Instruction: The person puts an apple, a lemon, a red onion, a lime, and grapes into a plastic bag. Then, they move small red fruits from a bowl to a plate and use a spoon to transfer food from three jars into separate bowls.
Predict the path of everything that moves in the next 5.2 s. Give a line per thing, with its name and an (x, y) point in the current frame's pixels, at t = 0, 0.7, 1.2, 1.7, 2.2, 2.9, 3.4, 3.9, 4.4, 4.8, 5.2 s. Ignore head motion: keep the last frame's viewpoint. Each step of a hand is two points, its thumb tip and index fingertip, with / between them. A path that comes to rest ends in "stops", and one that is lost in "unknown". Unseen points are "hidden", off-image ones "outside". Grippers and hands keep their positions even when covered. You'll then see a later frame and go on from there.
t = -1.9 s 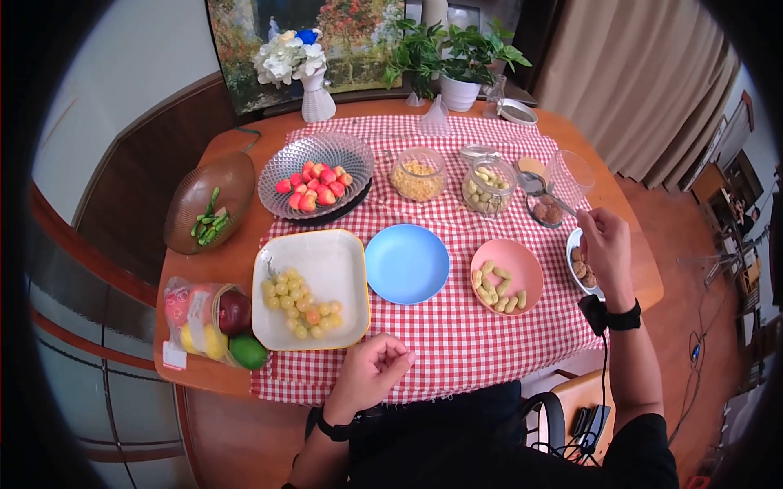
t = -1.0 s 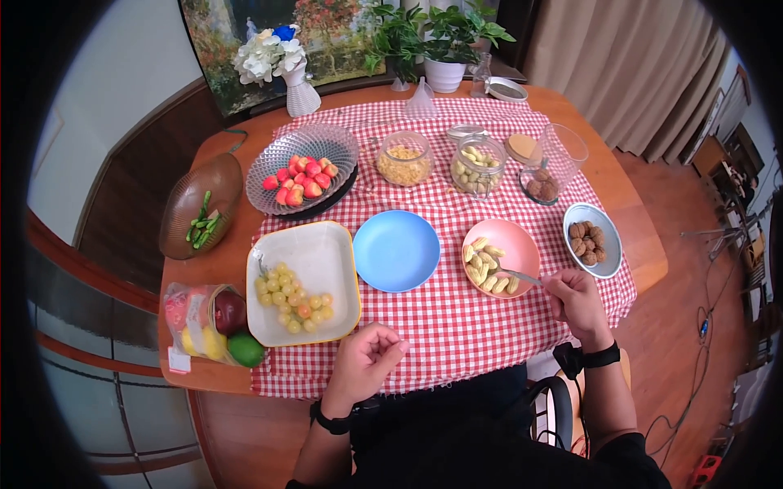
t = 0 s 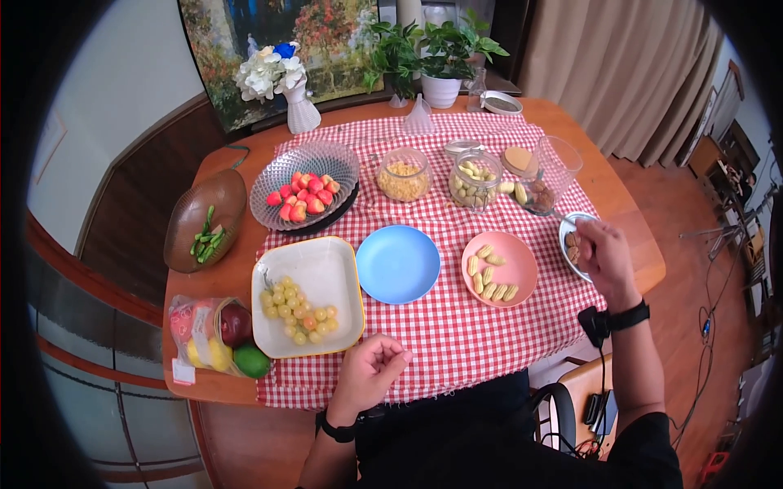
metal spoon: (547, 208) (530, 242) (506, 271) (534, 243) (513, 163) (530, 288) (510, 281) (541, 224) (521, 167) (533, 258) (502, 283)
right hand: (582, 220)/(581, 234) (567, 252)/(567, 267) (542, 279)/(539, 293) (570, 252)/(569, 268) (541, 171)/(547, 180) (566, 286)/(570, 298) (546, 282)/(544, 295) (579, 234)/(578, 249) (551, 179)/(557, 193) (565, 266)/(566, 283) (535, 292)/(534, 308)

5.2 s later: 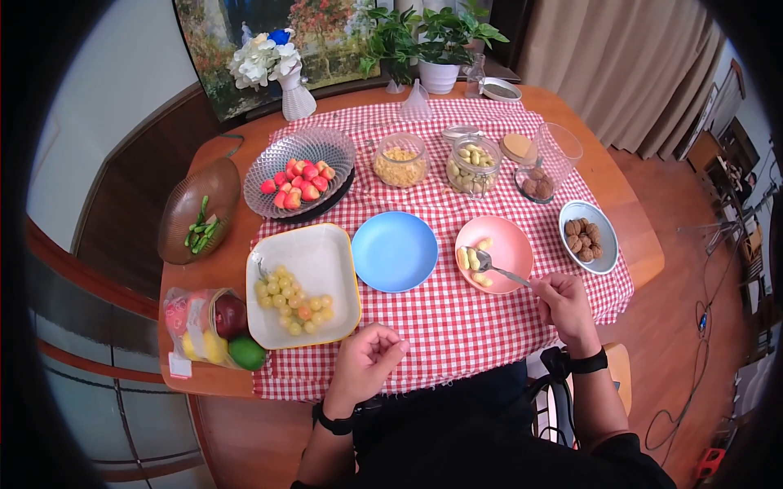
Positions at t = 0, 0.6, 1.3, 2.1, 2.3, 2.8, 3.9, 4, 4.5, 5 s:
metal spoon: (502, 271) (533, 239) (528, 159) (516, 277) (515, 283) (510, 272) (536, 157) (517, 157) (586, 200) (627, 244)
peanut in shell: (482, 279) (482, 279) (482, 279) (482, 279) (486, 285) (480, 258) (509, 145) hidden hidden hidden
peanut in shell: (483, 244) (483, 244) (483, 244) (472, 273) (472, 272) (468, 250) (495, 137) hidden hidden hidden
right hand: (535, 281)/(534, 297) (569, 250)/(568, 264) (557, 169)/(558, 186) (552, 278)/(554, 289) (550, 287)/(551, 297) (544, 279)/(544, 295) (567, 168)/(568, 185) (547, 161)/(554, 173) (620, 220)/(617, 240) (647, 255)/(648, 265)

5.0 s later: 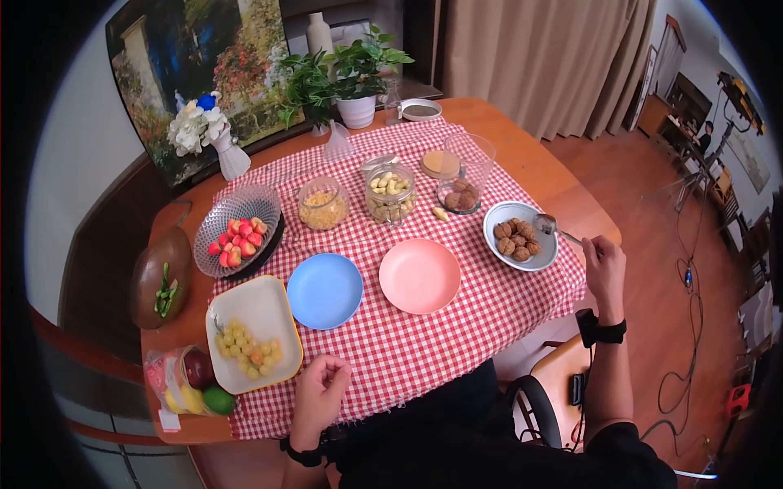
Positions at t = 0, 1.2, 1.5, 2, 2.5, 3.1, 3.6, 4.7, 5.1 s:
metal spoon: (562, 232) (556, 227) (552, 203) (501, 143) (537, 179) (542, 239) (551, 228) (505, 141) (549, 219)
brown walnut: hidden (533, 212) (526, 189) (472, 138) hidden hidden hidden hidden hidden
right hand: (587, 238)/(591, 248) (586, 235)/(586, 248) (588, 210)/(588, 223) (538, 139)/(542, 155) (572, 182)/(577, 198) (569, 240)/(568, 253) (581, 233)/(582, 246) (537, 138)/(545, 149) (583, 212)/(591, 218)

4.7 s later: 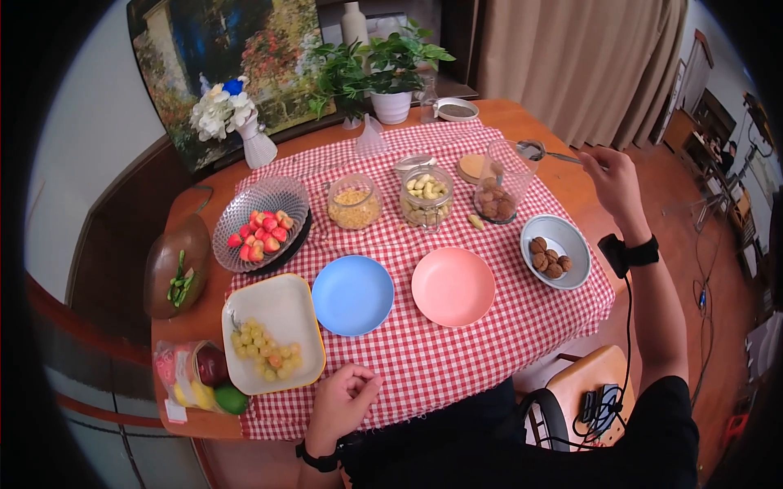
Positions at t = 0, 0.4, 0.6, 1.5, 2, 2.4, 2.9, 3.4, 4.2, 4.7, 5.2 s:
metal spoon: (551, 154) (587, 238) (590, 266) (571, 266) (583, 234) (561, 157) (589, 229) (568, 268) (581, 243) (565, 156) (587, 214)
brown walnut: hidden hidden hidden (554, 255) (562, 219) (538, 148) hidden hidden hidden hidden hidden
brown walnut: (538, 246) (538, 246) (538, 246) (538, 246) (538, 246) (538, 246) (538, 246) (538, 246) (554, 227) (536, 147) hidden
right hand: (584, 155)/(590, 166) (621, 235)/(628, 241) (618, 264)/(620, 274) (601, 274)/(598, 287) (616, 244)/(614, 256) (598, 163)/(596, 181) (620, 235)/(624, 244) (596, 270)/(594, 287) (613, 252)/(612, 264) (603, 157)/(604, 172) (619, 219)/(625, 227)

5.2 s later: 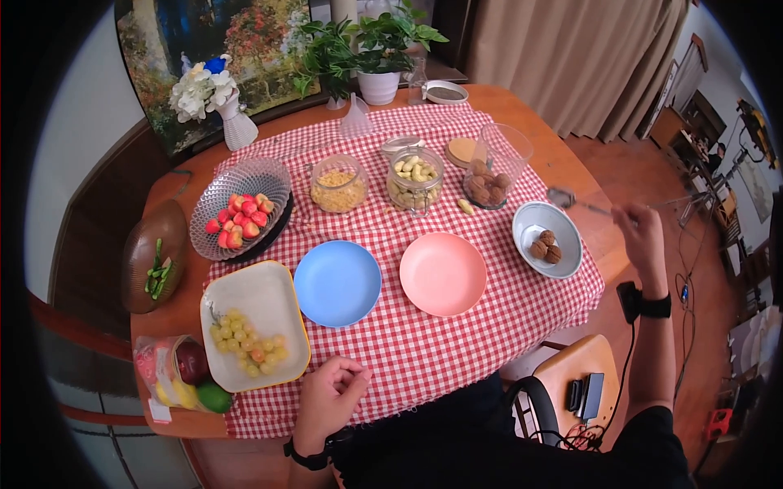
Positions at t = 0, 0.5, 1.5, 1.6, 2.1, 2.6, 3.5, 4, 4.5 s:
metal spoon: (582, 203) (561, 259) (572, 231) (576, 225) (570, 150) (581, 189) (558, 261) (567, 247) (582, 185)
brown walnut: hidden hidden (548, 212) (552, 205) (542, 136) hidden hidden hidden hidden
brown walnut: hidden hidden (530, 245) (530, 245) (530, 245) (530, 245) (530, 240) (543, 227) (556, 167)
right hand: (615, 210)/(620, 218) (591, 262)/(589, 275) (603, 245)/(602, 256) (608, 238)/(607, 249) (607, 160)/(606, 175) (613, 202)/(616, 213) (589, 269)/(586, 281) (598, 257)/(596, 269) (621, 196)/(622, 211)

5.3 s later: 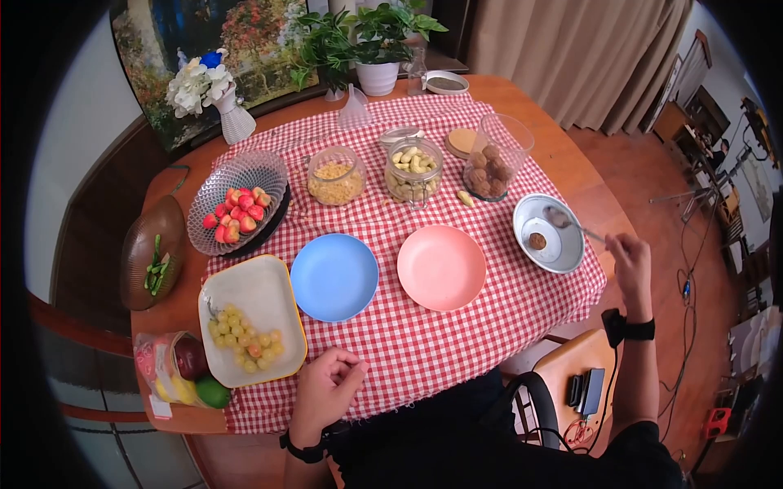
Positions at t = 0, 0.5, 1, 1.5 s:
metal spoon: (576, 226) (555, 251) (565, 233) (574, 148)
brown walnut: (537, 241) (529, 237) (540, 216) (542, 131)
right hand: (609, 237)/(609, 253) (589, 262)/(585, 276) (599, 245)/(595, 257) (613, 157)/(613, 172)

